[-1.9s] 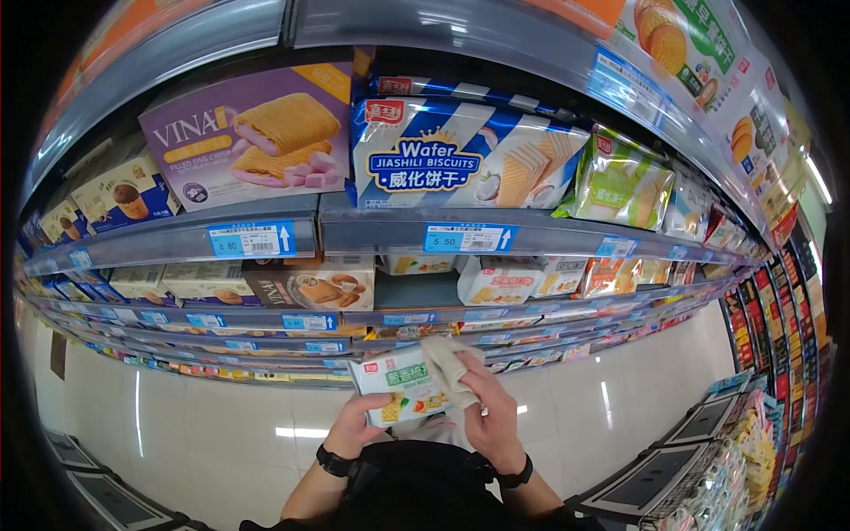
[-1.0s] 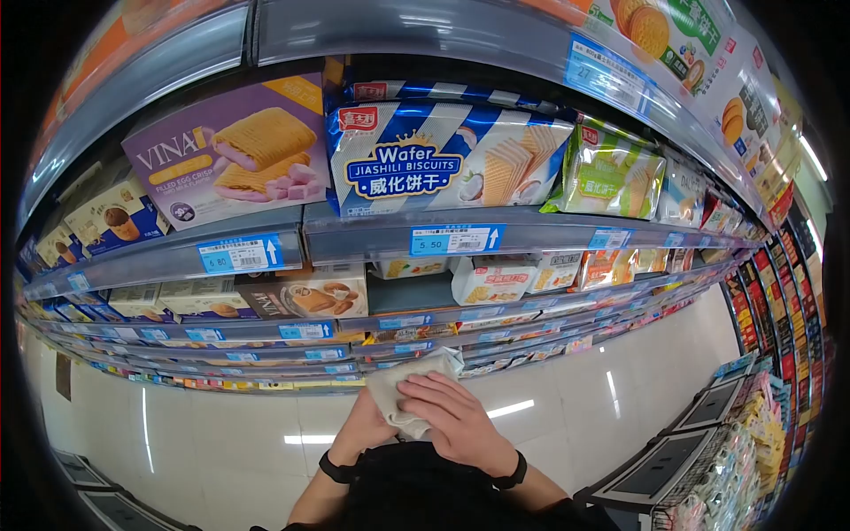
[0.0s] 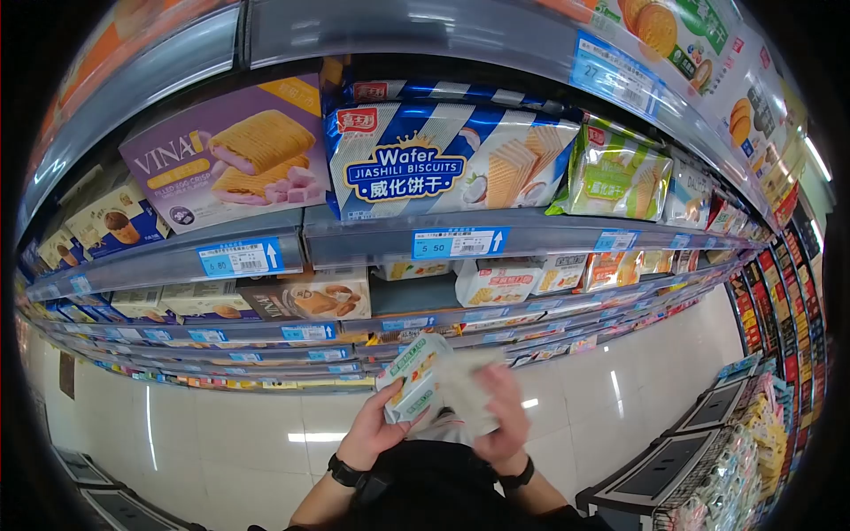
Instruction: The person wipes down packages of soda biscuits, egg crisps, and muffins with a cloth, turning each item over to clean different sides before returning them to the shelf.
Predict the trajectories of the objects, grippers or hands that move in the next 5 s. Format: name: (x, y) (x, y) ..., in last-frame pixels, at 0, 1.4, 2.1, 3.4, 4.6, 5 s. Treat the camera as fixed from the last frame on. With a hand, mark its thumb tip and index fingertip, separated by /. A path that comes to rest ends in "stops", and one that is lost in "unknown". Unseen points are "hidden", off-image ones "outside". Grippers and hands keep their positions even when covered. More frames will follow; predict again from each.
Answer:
white and green soda biscuit pack: (414, 378) (410, 373) (390, 360) (377, 384) (381, 378) (426, 389)
off-white cleaning cloth: (467, 386) (454, 373) (382, 390) (408, 354) (438, 361) (461, 383)
left hand: (395, 383)/(414, 375) (391, 375)/(392, 352) (330, 356)/(387, 344) (348, 370)/(387, 356) (343, 377)/(377, 359) (434, 435)/(431, 366)
right hand: (478, 407)/(478, 392) (461, 399)/(458, 378) (414, 411)/(393, 393) (431, 385)/(417, 358) (445, 389)/(447, 366) (455, 377)/(437, 366)

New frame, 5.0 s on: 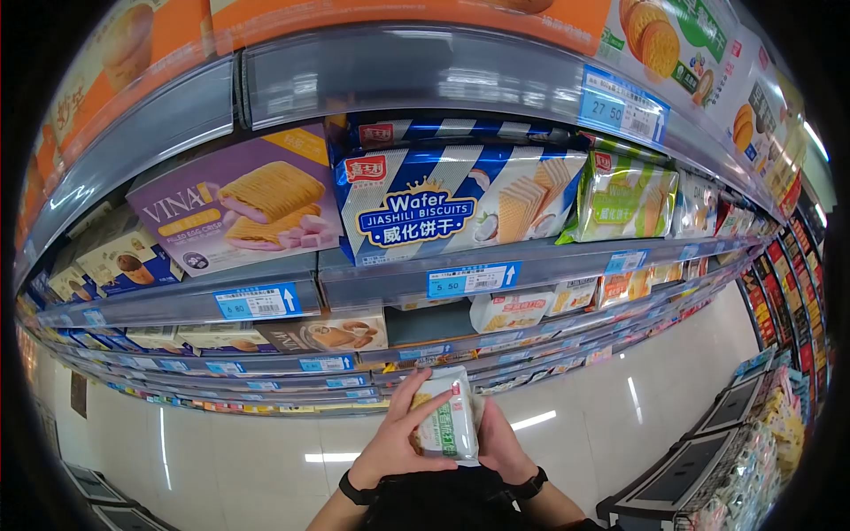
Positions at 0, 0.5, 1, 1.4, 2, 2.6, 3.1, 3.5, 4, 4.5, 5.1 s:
white and green soda biscuit pack: (445, 417) (449, 418) (433, 390) (443, 349) (434, 321) stops
off-white cleaning cloth: (478, 409) (486, 399) (507, 382) (486, 390) (455, 367) (467, 382) (421, 371) (363, 368) (367, 387) (411, 429) (415, 410)
brown VINA egg crisp box: (325, 333) (325, 333) (325, 333) (325, 333) (325, 333) (325, 333) (325, 333) (330, 337) (332, 346) (355, 396) (351, 396)
left hand: (454, 461)/(449, 396) (431, 417)/(403, 368) (398, 387)/(391, 374) (405, 363)/(395, 359) (419, 362)/(398, 335) (409, 378)/(395, 356) (325, 367)/(294, 347) (289, 362)/(260, 332) (285, 384)/(259, 356) (289, 428)/(278, 384) (296, 427)/(319, 400)
right hand: (473, 404)/(454, 392) (473, 404)/(463, 391) (515, 374)/(518, 361) (494, 398)/(496, 380) (463, 372)/(468, 360) (475, 386)/(480, 372) (429, 381)/(432, 368) (373, 375)/(379, 366) (377, 394)/(385, 385) (429, 424)/(432, 396) (424, 428)/(432, 414)

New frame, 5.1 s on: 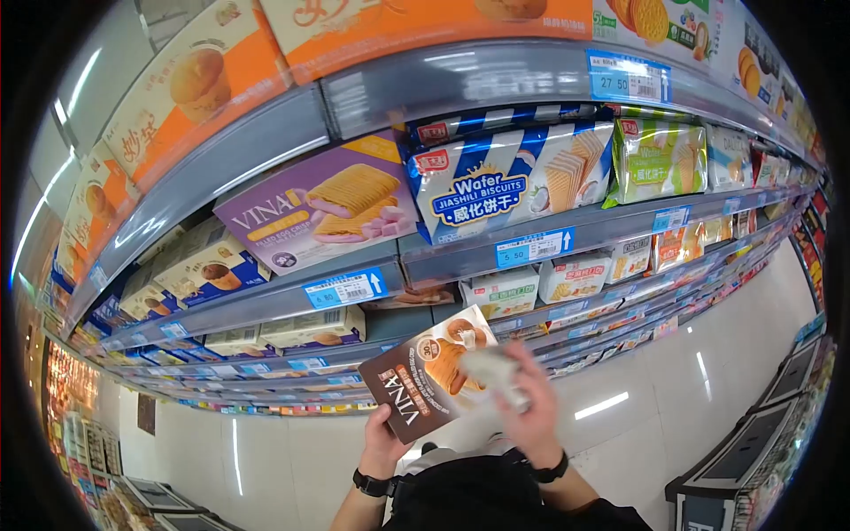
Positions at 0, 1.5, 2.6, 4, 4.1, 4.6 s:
off-white cleaning cloth: (493, 376) (388, 387) (413, 364) (490, 348) (500, 353) (414, 375)
brown VINA egg crisp box: (432, 374) (386, 376) (400, 385) (410, 381) (414, 385) (405, 391)
left hand: (382, 405)/(403, 380) (330, 403)/(359, 382) (336, 393)/(371, 380) (385, 431)/(378, 395) (384, 429)/(374, 390) (382, 434)/(373, 390)
right hand: (502, 392)/(509, 378) (404, 422)/(384, 409) (421, 400)/(404, 384) (491, 374)/(501, 348) (497, 376)/(506, 352) (438, 403)/(415, 386)

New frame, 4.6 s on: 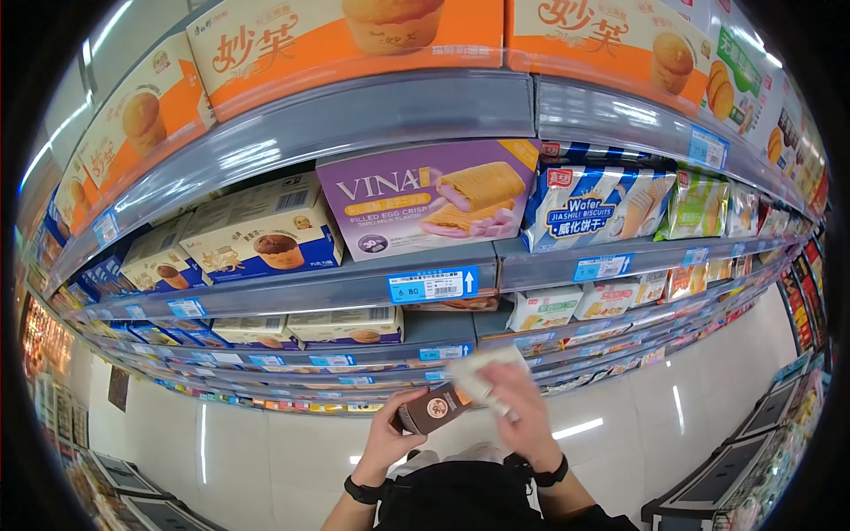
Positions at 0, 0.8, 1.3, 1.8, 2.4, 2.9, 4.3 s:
off-white cleaning cloth: (483, 377) (442, 406) (549, 356) (529, 357) (529, 368) (437, 420) (472, 373)
brown VINA egg crisp box: (454, 394) (471, 391) (459, 388) (470, 406) (458, 393) (441, 378) (448, 393)
left hand: (429, 439)/(424, 392) (438, 434)/(431, 395) (426, 435)/(415, 393) (395, 419)/(422, 390) (393, 422)/(419, 395) (402, 432)/(410, 388) (382, 392)/(425, 382)
right hand: (503, 406)/(487, 388) (470, 435)/(448, 421) (547, 376)/(551, 359) (537, 382)/(533, 365) (534, 393)/(537, 369) (459, 449)/(442, 436) (475, 411)/(468, 395)

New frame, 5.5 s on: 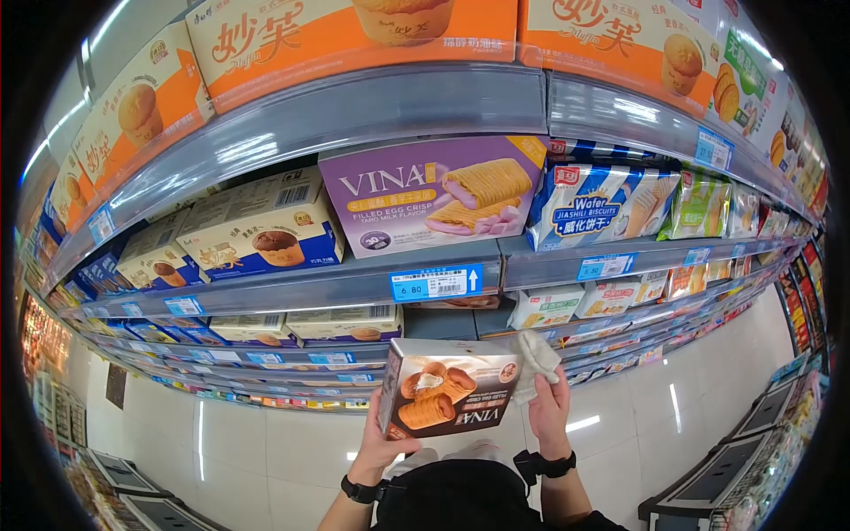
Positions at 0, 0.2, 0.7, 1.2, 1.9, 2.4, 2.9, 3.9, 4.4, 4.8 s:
off-white cleaning cloth: (534, 361) (543, 355) (490, 374) (518, 371) (463, 381) (455, 387) (566, 361) (506, 404) (540, 385) (538, 393)
brown VINA egg crisp box: (450, 389) (444, 388) (440, 404) (444, 401) (438, 404) (434, 408) (447, 396) (451, 394) (446, 393) (453, 412)
left hand: (419, 441)/(393, 384) (417, 436)/(388, 389) (428, 439)/(412, 398) (433, 431)/(414, 397) (439, 424)/(422, 397) (437, 425)/(423, 397) (394, 397)/(406, 381) (391, 392)/(415, 381) (417, 408)/(402, 384) (454, 432)/(439, 395)
right hand: (538, 377)/(542, 353) (546, 376)/(550, 354) (501, 399)/(500, 378) (536, 377)/(531, 357) (478, 419)/(456, 401) (472, 423)/(449, 411) (560, 389)/(563, 367) (504, 442)/(503, 411) (556, 386)/(559, 369) (477, 429)/(491, 390)

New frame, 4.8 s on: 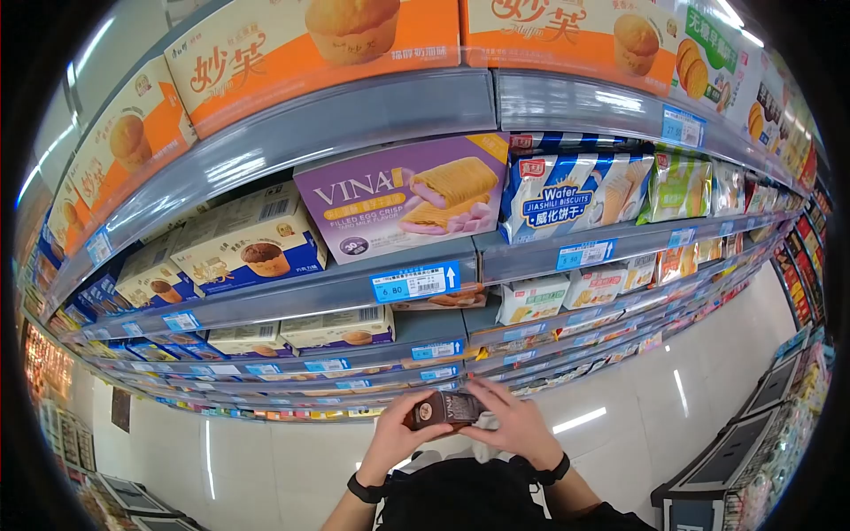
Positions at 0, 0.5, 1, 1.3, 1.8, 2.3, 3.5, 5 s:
off-white cleaning cloth: (529, 385) (527, 394) (494, 359) (483, 356) (494, 356) (442, 387) (356, 363) (419, 451)
brown VINA egg crisp box: (446, 409) (483, 352) (451, 323) (445, 317) (456, 314) stops
cream and purple muffin box: (337, 328) (337, 328) (337, 328) (337, 328) (337, 328) (337, 328) (317, 336) (440, 420)
left hand: (448, 428)/(431, 392) (408, 392)/(378, 360) (420, 380)/(390, 342) (420, 380)/(384, 343) (428, 378)/(401, 340) (429, 406)/(418, 378) (300, 375)/(281, 349) (386, 455)/(383, 412)
right hand: (471, 424)/(481, 384) (518, 378)/(540, 343) (501, 344)/(517, 316) (491, 336)/(505, 313) (501, 335)/(514, 313) (451, 385)/(455, 354) (358, 380)/(359, 360) (441, 467)/(424, 451)

